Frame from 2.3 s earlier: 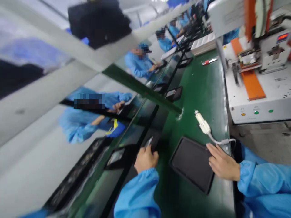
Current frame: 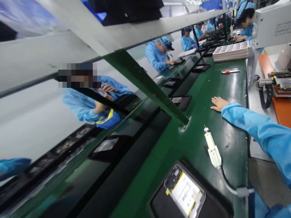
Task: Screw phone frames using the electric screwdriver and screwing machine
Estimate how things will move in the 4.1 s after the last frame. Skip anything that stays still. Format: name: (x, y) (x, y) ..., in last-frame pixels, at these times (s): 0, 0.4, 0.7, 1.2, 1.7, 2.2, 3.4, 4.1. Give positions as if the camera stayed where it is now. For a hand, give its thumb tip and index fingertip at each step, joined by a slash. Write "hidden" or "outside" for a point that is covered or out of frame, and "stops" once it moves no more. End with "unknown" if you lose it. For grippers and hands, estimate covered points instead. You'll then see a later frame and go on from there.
black foam tray: (189, 197) (189, 197) (189, 197) (201, 212) (220, 206) stops
phone with yellow tab: (184, 191) (184, 191) (184, 191) (187, 195) (211, 191) stops
white electric screwdriver: (212, 150) (212, 150) (212, 150) (212, 150) (212, 150) (211, 144) (231, 129) (233, 134)
right hand: (211, 108)/(211, 102) (218, 132)/(215, 122) (213, 129)/(211, 121) (204, 122)/(201, 116) (202, 116)/(193, 114) (215, 157)/(212, 137) (230, 137)/(231, 125) (232, 136)/(233, 125)

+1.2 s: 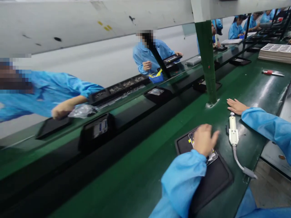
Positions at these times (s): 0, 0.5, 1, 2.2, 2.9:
black foam tray: (205, 167) (221, 170) (223, 170) stops
phone with yellow tab: (203, 147) (220, 155) stops
white electric screwdriver: (233, 130) (233, 130) (231, 125) (256, 120) (256, 125)
left hand: (218, 133)/(212, 130) (212, 132)/(208, 133) (229, 107)/(225, 100) (209, 123)/(214, 119) (176, 177)/(183, 167)
right hand: (228, 108)/(226, 103) (228, 102)/(221, 98) (229, 137)/(231, 121) (250, 128)/(253, 120) (251, 129)/(255, 121)

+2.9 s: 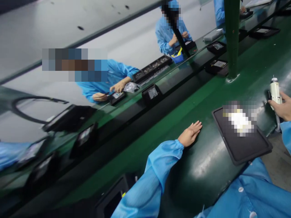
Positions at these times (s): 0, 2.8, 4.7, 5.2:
black foam tray: (242, 133) (242, 133) hidden (232, 126)
phone with yellow tab: (239, 120) (208, 127) outside hidden
white electric screwdriver: (276, 94) (268, 96) stops
phone with yellow tab: hidden (248, 124) hidden (233, 126)
left hand: (199, 131)/(203, 126) (211, 129)/(208, 124) unknown
right hand: (269, 100)/(275, 93) (256, 133)/(257, 133) outside unknown

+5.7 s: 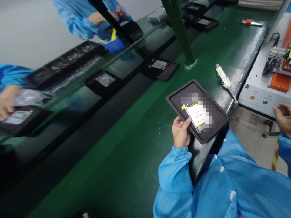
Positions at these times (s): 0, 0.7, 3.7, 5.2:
black foam tray: (198, 111) (191, 114) hidden hidden
left hand: (192, 118)/(183, 116) (188, 123)/(179, 120) unknown

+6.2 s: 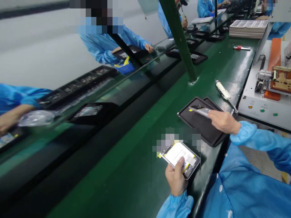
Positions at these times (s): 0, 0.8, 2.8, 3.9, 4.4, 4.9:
black foam tray: (202, 121) (202, 121) (202, 121) (202, 122) (202, 129) outside
phone with yellow tab: (179, 157) (286, 67) hidden hidden hidden hidden
phone with yellow tab: (202, 111) (200, 119) (200, 119) (205, 110) (201, 127) outside
left hand: (182, 157)/(179, 156) (199, 135)/(184, 128) (183, 156)/(182, 149) (199, 128)/(195, 129) (192, 139)/(189, 137) outside
right hand: (212, 123)/(209, 118) (279, 60)/outside (250, 113)/(252, 115) (210, 110)/(205, 105) unknown

